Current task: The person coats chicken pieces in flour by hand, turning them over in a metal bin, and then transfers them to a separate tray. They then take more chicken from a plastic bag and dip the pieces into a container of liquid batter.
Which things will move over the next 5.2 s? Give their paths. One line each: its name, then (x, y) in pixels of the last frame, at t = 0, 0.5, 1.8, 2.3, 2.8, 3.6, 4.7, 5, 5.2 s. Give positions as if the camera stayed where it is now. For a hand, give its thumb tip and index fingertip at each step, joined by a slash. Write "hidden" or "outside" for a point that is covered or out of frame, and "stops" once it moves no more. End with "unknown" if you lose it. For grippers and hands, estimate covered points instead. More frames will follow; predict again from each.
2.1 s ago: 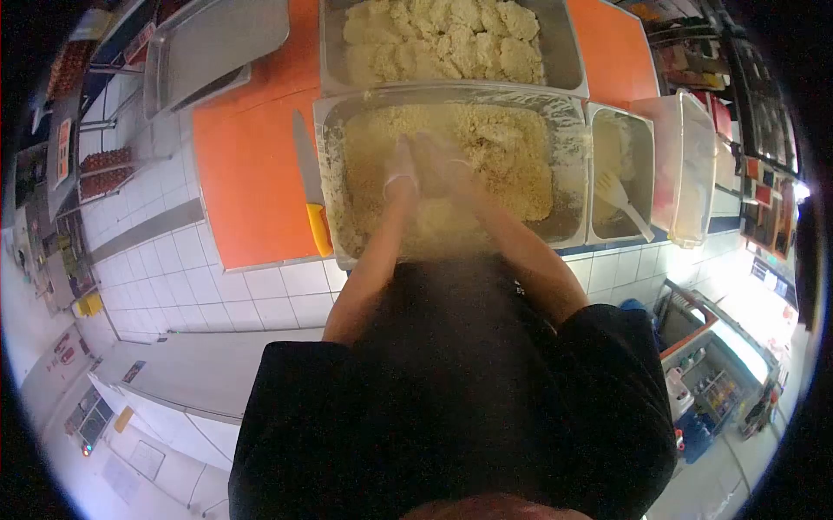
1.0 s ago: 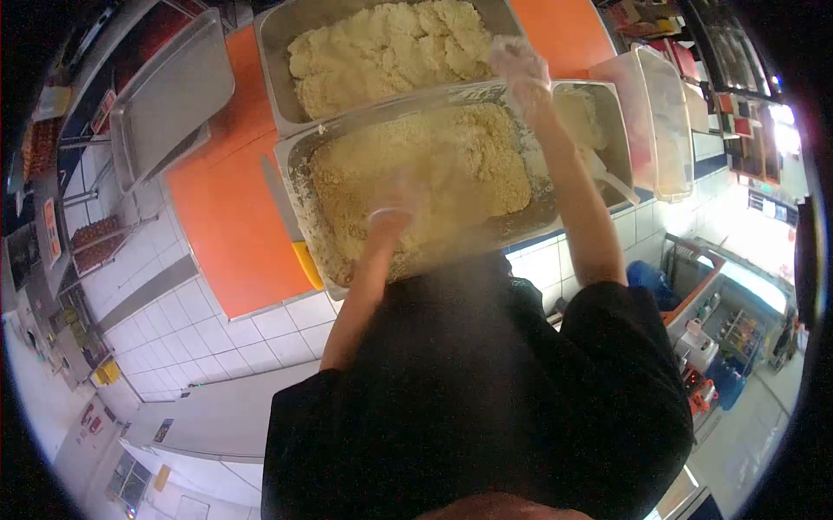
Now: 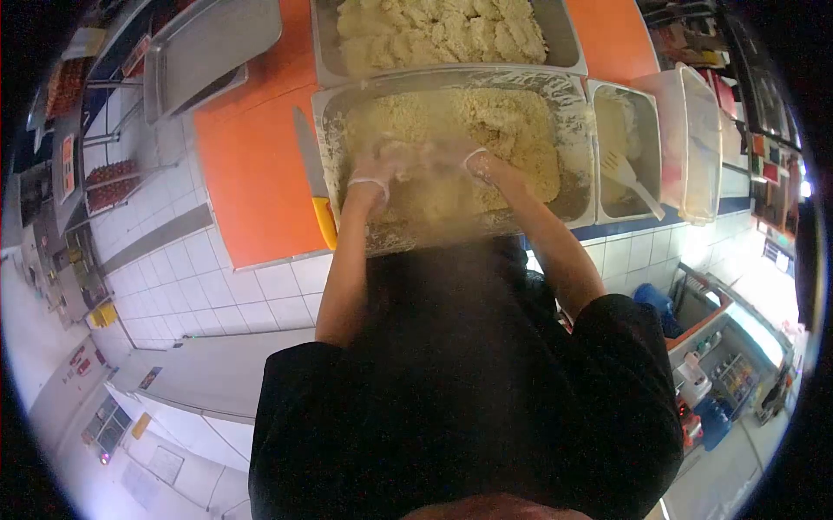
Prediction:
left hand: (399, 152)/(392, 133) (416, 209)/(416, 200) (407, 183)/(407, 175) (409, 163)/(401, 135) (417, 141)/(407, 141) (412, 144)/(408, 144) (389, 191)/(377, 173) (393, 195)/(384, 177) (395, 174)/(380, 154)
right hand: (426, 159)/(426, 145) (430, 202)/(424, 187) (427, 175)/(422, 164) (425, 154)/(418, 132) (419, 156)/(414, 141) (413, 142)/(408, 144) (370, 141)/(378, 114) (382, 152)/(387, 121) (384, 148)/(390, 118)

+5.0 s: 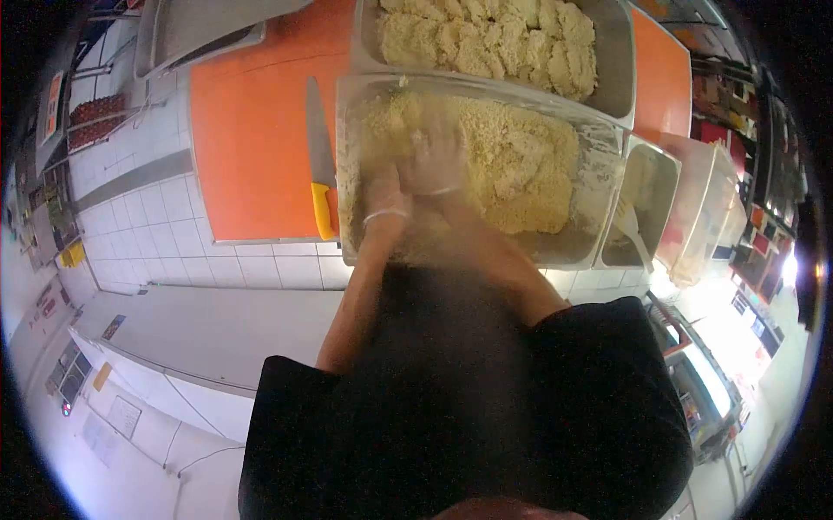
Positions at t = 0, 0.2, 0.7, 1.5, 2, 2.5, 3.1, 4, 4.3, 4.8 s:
flour-coated chicken piece: hidden hidden (428, 144) (433, 145) (440, 143) (454, 165) (456, 169) (426, 34) hidden hidden
flour-coated chicken piece: (519, 162) (519, 162) (519, 162) (519, 162) (519, 162) (519, 162) (519, 162) (519, 162) (519, 162) (534, 149)
left hand: (400, 198)/(394, 175) (413, 184)/(399, 157) (435, 170)/(418, 141) (431, 218)/(429, 211) (427, 169)/(419, 157) (433, 143)/(415, 126) (427, 153)/(425, 129) (419, 166)/(426, 140) (430, 201)/(432, 173) (452, 194)/(450, 171)
right hand: (402, 155)/(416, 121) (405, 152)/(419, 120) (442, 171)/(444, 158) (450, 211)/(448, 192) (445, 159)/(454, 141) (446, 178)/(448, 165) (472, 182)/(462, 165) (419, 22)/(426, 10) (536, 102)/(531, 89) (531, 159)/(539, 137)

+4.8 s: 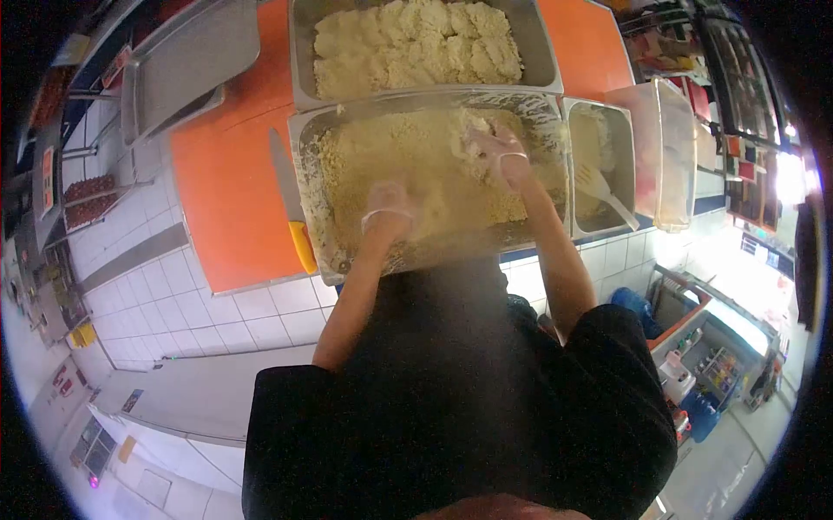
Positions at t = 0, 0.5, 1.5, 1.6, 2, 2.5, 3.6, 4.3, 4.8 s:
flour-coated chicken piece: (472, 138) (410, 172) (375, 152) (375, 152) (381, 142) (393, 160) (375, 149) (391, 162) (389, 159)
left hand: (412, 201)/(406, 182) (393, 180)/(385, 165) (411, 238)/(400, 224) (412, 223)/(404, 212) (376, 166)/(360, 144) (388, 151)/(391, 174) (369, 163)/(350, 156) (390, 158)/(379, 164) (374, 145)/(375, 165)
right hand: (471, 146)/(474, 125) (411, 181)/(418, 155) (418, 221)/(417, 209) (413, 216)/(409, 200) (395, 156)/(398, 124) (396, 179)/(389, 160) (391, 158)/(397, 143) (389, 157)/(393, 157) (384, 177)/(394, 166)

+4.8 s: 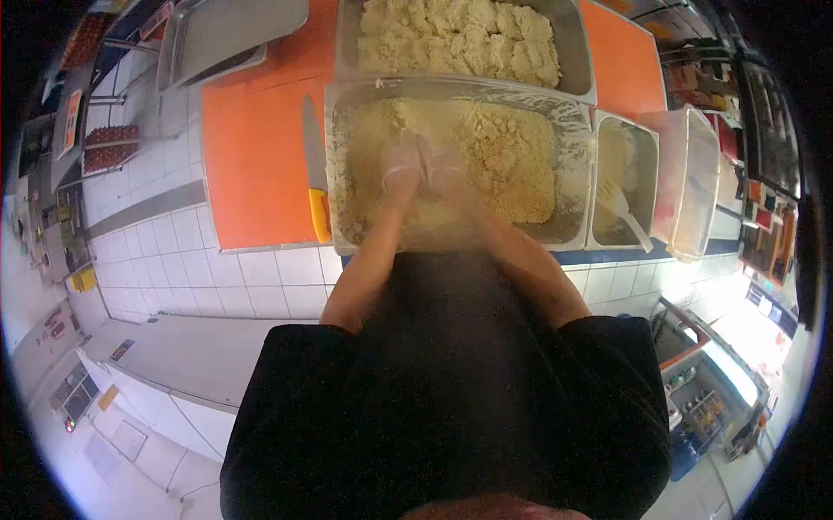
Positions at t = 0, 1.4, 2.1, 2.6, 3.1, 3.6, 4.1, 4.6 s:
flour-coated chicken piece: (500, 162) (500, 162) (476, 168) (453, 167) (441, 170) (431, 137) (433, 142) (433, 148)
left hand: (406, 124)/(404, 145) (426, 182)/(424, 160) (468, 184)/(452, 153) (443, 179)/(421, 153) (428, 170)/(415, 143) (412, 200)/(409, 188) (422, 154)/(415, 128) (431, 171)/(427, 157)
right hand: (411, 157)/(423, 149) (495, 77)/(489, 75) (506, 179)/(486, 175) (458, 172)/(454, 159) (457, 177)/(448, 164) (457, 217)/(456, 204) (453, 150)/(452, 137) (445, 171)/(441, 164)

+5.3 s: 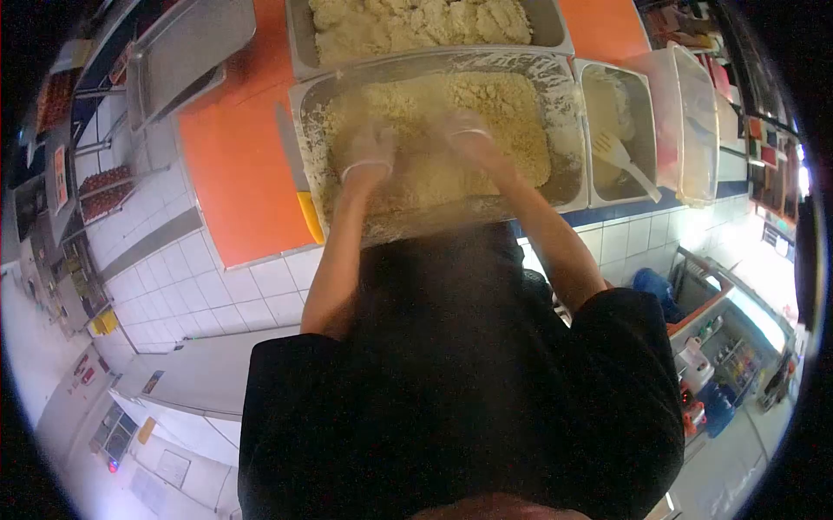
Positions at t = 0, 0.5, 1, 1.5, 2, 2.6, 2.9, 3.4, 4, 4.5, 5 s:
flour-coated chicken piece: (414, 138) (406, 133) hidden hidden hidden hidden (418, 154) (414, 145) (368, 32) (375, 30) hidden
left hand: (390, 130)/(376, 119) (400, 172)/(396, 170) (392, 157)/(384, 144) (380, 163)/(377, 157) (377, 162)/(368, 150) (393, 158)/(382, 142) (403, 160)/(397, 144) (382, 138)/(370, 123) (385, 146)/(387, 130) (392, 139)/(388, 124) (411, 140)/(405, 129)
right hand: (440, 128)/(436, 116) (433, 177)/(429, 174) (411, 130)/(410, 116) (399, 113)/(410, 88) (387, 135)/(393, 107) (440, 135)/(436, 121) (416, 158)/(422, 146) (431, 147)/(425, 141) (394, 51)/(378, 29) (389, 22)/(397, 18) (462, 107)/(463, 102)

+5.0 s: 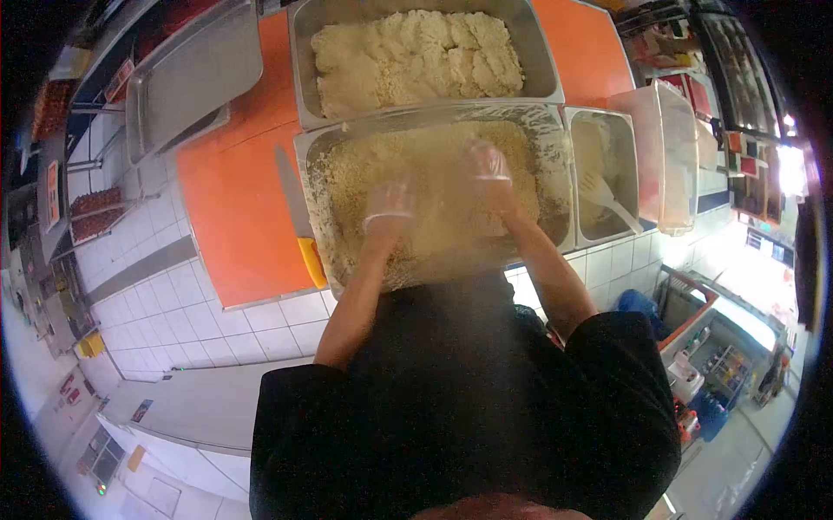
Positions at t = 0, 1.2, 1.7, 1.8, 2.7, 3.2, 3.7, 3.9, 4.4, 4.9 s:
clear and red plastic bag of chicken: hidden hidden hidden hidden (664, 177) (664, 177) (663, 169) (665, 177) (675, 181) (682, 198)
left hand: (413, 193)/(406, 182) (425, 203)/(419, 181) (439, 194)/(430, 179) (449, 190)/(438, 176) (469, 186)/(468, 164) (536, 216)/(520, 205) (541, 211)/(525, 209) (537, 216)/(525, 210) (547, 219)/(540, 208) (548, 216)/(535, 210)
right hand: (460, 159)/(459, 153) (449, 166)/(445, 150) (501, 161)/(492, 151) (499, 159)/(494, 148) (620, 197)/(615, 177) (687, 191)/(686, 179) (663, 180)/(660, 171) (670, 165)/(671, 149) (698, 170)/(697, 167) (688, 164)/(688, 161)

